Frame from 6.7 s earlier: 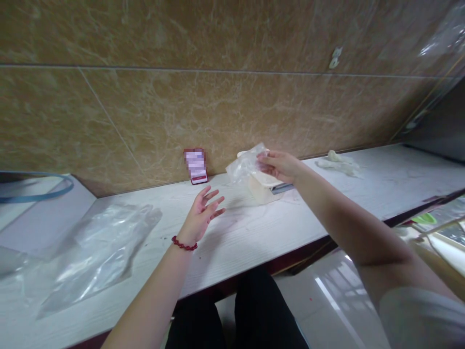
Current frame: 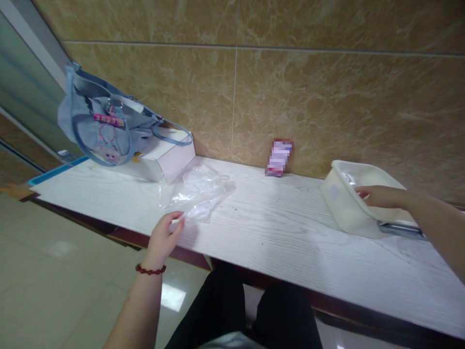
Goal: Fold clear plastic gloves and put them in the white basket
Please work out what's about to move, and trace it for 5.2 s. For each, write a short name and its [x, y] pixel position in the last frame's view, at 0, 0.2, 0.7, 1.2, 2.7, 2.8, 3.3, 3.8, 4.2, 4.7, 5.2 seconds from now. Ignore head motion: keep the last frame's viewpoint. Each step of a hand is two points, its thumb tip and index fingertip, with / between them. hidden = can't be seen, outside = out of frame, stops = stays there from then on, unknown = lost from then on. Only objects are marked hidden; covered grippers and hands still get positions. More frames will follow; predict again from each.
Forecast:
clear plastic glove: [169, 196] [169, 196] [162, 200] [223, 165] [289, 171] [286, 176] [283, 210] [271, 208] stops
left hand: [184, 221]/[183, 215] [176, 213]/[176, 205] [165, 191]/[162, 191] [228, 183]/[227, 183] [275, 173]/[273, 173] [271, 185]/[270, 186] [260, 227]/[260, 226] [248, 195]/[248, 189] [250, 192]/[246, 189] [260, 189]/[257, 186] [255, 208]/[255, 194]

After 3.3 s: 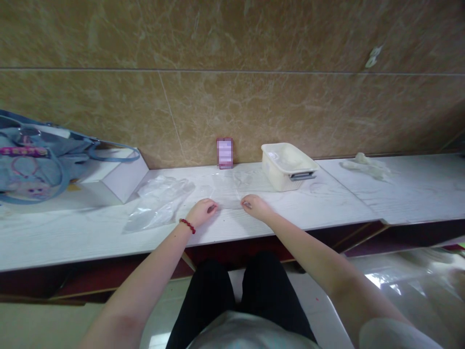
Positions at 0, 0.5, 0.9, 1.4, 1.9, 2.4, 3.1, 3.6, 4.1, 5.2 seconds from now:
left hand: [217, 208]/[219, 209] [206, 189]/[206, 184] [208, 186]/[205, 186] [214, 180]/[212, 179] [213, 197]/[212, 187] [212, 191]/[211, 193] [213, 187]/[210, 187] [211, 186]/[212, 186] [213, 192]/[216, 189] [216, 191]/[218, 184]
right hand: [244, 205]/[241, 206] [239, 191]/[235, 190] [226, 188]/[221, 186] [223, 195]/[219, 190] [224, 193]/[220, 190] [223, 194]/[218, 192] [219, 197]/[215, 196] [220, 193]/[218, 194] [228, 191]/[223, 192] [249, 178]/[251, 176]

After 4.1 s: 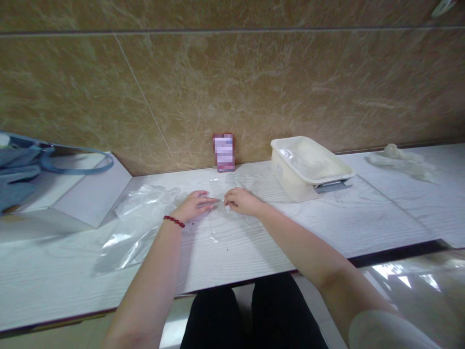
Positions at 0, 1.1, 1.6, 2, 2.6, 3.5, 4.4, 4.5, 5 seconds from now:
clear plastic glove: [227, 207] [234, 205] [234, 203] [237, 203] [241, 195] [239, 197] [240, 199] stops
left hand: [212, 206]/[215, 201] [215, 206]/[217, 196] [217, 204]/[220, 196] [233, 203]/[237, 197] [245, 182]/[245, 180] [240, 187]/[236, 183] [243, 200]/[243, 193] [245, 201]/[243, 193] [226, 204]/[226, 192]
right hand: [230, 204]/[225, 206] [257, 185]/[259, 182] [253, 186]/[252, 186] [251, 194]/[255, 177] [254, 194]/[251, 178] [253, 193]/[247, 191] [253, 196]/[248, 191] [253, 197]/[247, 194] [255, 200]/[249, 193]

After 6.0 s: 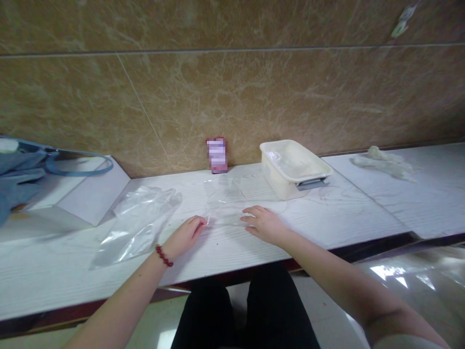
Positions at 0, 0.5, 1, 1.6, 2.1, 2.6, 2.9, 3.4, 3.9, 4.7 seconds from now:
clear plastic glove: [225, 202] [224, 194] [224, 183] [223, 183] [222, 184] [223, 183] [225, 183] [225, 184] [226, 183] [220, 199]
left hand: [204, 226]/[207, 227] [214, 207]/[208, 195] [210, 179]/[207, 178] [208, 183]/[211, 179] [206, 185]/[208, 181] [232, 188]/[228, 181] [232, 188]/[227, 180] [237, 195]/[229, 181] [228, 190]/[231, 183] [209, 189]/[216, 184]
right hand: [247, 228]/[241, 222] [243, 195]/[242, 194] [239, 176]/[239, 176] [239, 175]/[238, 174] [237, 174]/[238, 174] [235, 173]/[239, 173] [242, 190]/[238, 185] [236, 189]/[233, 190] [234, 185]/[231, 185] [229, 189]/[225, 192]

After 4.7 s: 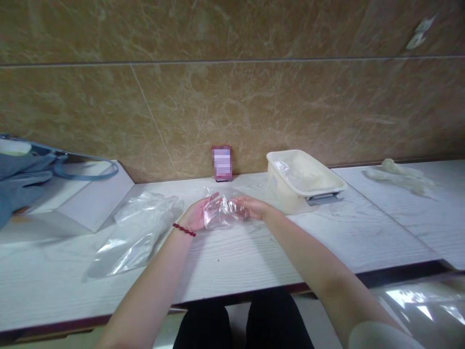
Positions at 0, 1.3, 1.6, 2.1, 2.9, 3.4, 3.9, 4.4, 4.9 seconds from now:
clear plastic glove: [224, 210] [219, 201] [220, 199] [221, 200] [225, 204] [227, 202] [228, 197] [240, 185] [293, 160]
left hand: [212, 199]/[220, 194] [210, 194]/[214, 187] [209, 194]/[214, 187] [211, 195]/[217, 188] [214, 201]/[216, 194] [219, 199]/[219, 199] [224, 204]/[222, 192] [219, 200]/[215, 186] [221, 202]/[219, 190]
right hand: [233, 200]/[230, 203] [231, 206]/[229, 196] [231, 212]/[231, 191] [235, 193]/[234, 197] [236, 195]/[236, 195] [242, 188]/[241, 192] [234, 195]/[235, 193] [247, 178]/[248, 180] [304, 151]/[308, 152]

